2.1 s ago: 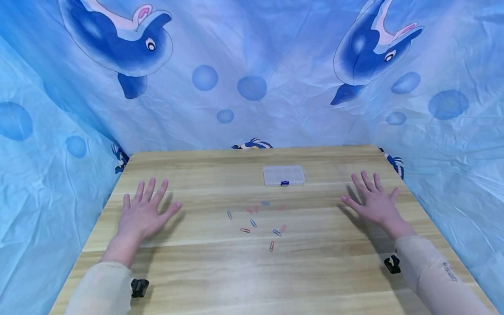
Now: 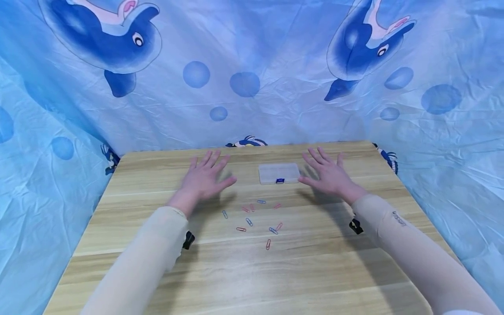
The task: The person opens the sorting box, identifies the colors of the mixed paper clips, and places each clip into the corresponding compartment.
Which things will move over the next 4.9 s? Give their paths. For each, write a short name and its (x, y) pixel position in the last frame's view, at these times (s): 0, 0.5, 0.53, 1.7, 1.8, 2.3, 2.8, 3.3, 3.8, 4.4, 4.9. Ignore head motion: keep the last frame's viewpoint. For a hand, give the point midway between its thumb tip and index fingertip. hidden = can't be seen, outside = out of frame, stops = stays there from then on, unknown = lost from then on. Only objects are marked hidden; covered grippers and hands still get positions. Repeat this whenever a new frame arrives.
left hand: (227, 167) (252, 167) (253, 167) (272, 169) (273, 169) (273, 170) (274, 170) (274, 170) (274, 173) (269, 174) (267, 175)
right hand: (299, 166) (292, 169) (291, 169) (285, 171) (285, 171) unknown

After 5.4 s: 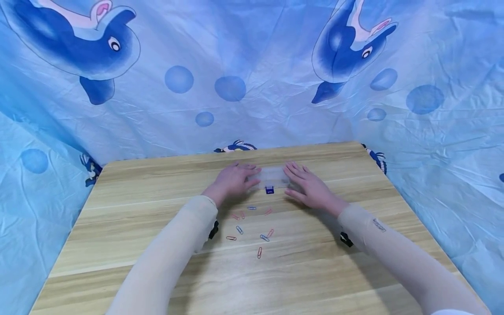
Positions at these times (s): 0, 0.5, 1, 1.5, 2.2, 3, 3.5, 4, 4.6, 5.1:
left hand: (256, 175) (255, 170) (255, 166) (253, 160) (253, 157) (251, 154) (250, 167) (250, 176) unknown
right hand: (282, 181) (286, 191) (278, 193) (276, 192) (277, 195) (278, 196) (278, 196) (278, 196) (277, 196) (278, 182)

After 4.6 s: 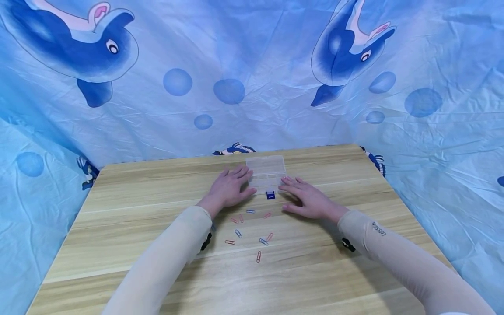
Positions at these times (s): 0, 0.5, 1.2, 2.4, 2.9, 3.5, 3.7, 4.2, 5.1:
right hand: (277, 199) (277, 185) (273, 177) unknown

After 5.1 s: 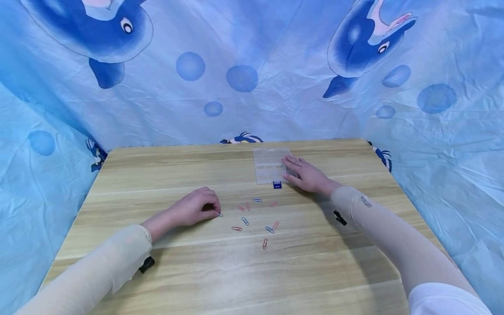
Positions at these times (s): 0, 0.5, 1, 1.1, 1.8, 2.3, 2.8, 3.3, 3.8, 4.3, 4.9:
blue paper clip: (220, 214) (221, 212) (225, 208) (229, 205) (259, 167) (261, 167) stops
left hand: (214, 216) (213, 213) (220, 207) (223, 203) (253, 169) (255, 167) (249, 174) (238, 195) (238, 205) (239, 208) (237, 211)

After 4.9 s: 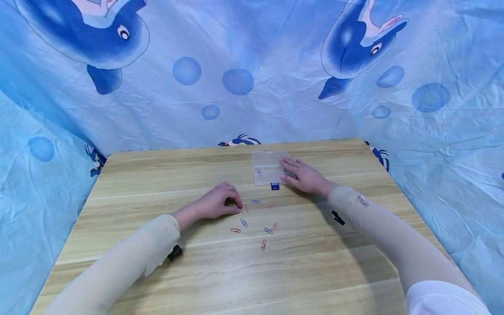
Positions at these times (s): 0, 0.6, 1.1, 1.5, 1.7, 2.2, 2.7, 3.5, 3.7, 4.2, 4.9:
pink paper clip: (241, 210) (240, 210) (240, 210) (240, 211) (241, 210) (241, 206) (244, 197) (268, 170) stops
left hand: (236, 212) (234, 212) (234, 213) (234, 212) (234, 212) (234, 209) (239, 197) (262, 170) (265, 170) (263, 170) (246, 191)

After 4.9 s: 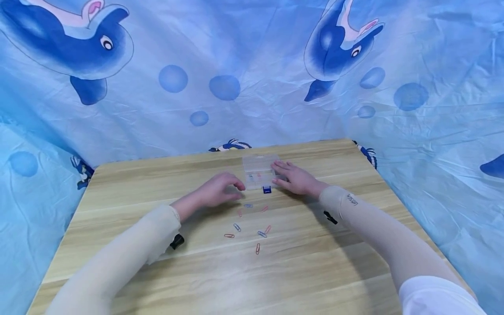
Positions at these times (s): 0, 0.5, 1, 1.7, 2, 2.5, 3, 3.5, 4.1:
pink paper clip: (239, 213) (239, 213) (239, 213) (239, 213) (239, 213) (239, 211) (251, 181) (260, 173) (260, 175)
left hand: (238, 195) (236, 210) (236, 213) (233, 215) (232, 215) (233, 211) (245, 184) (256, 172) (254, 173)

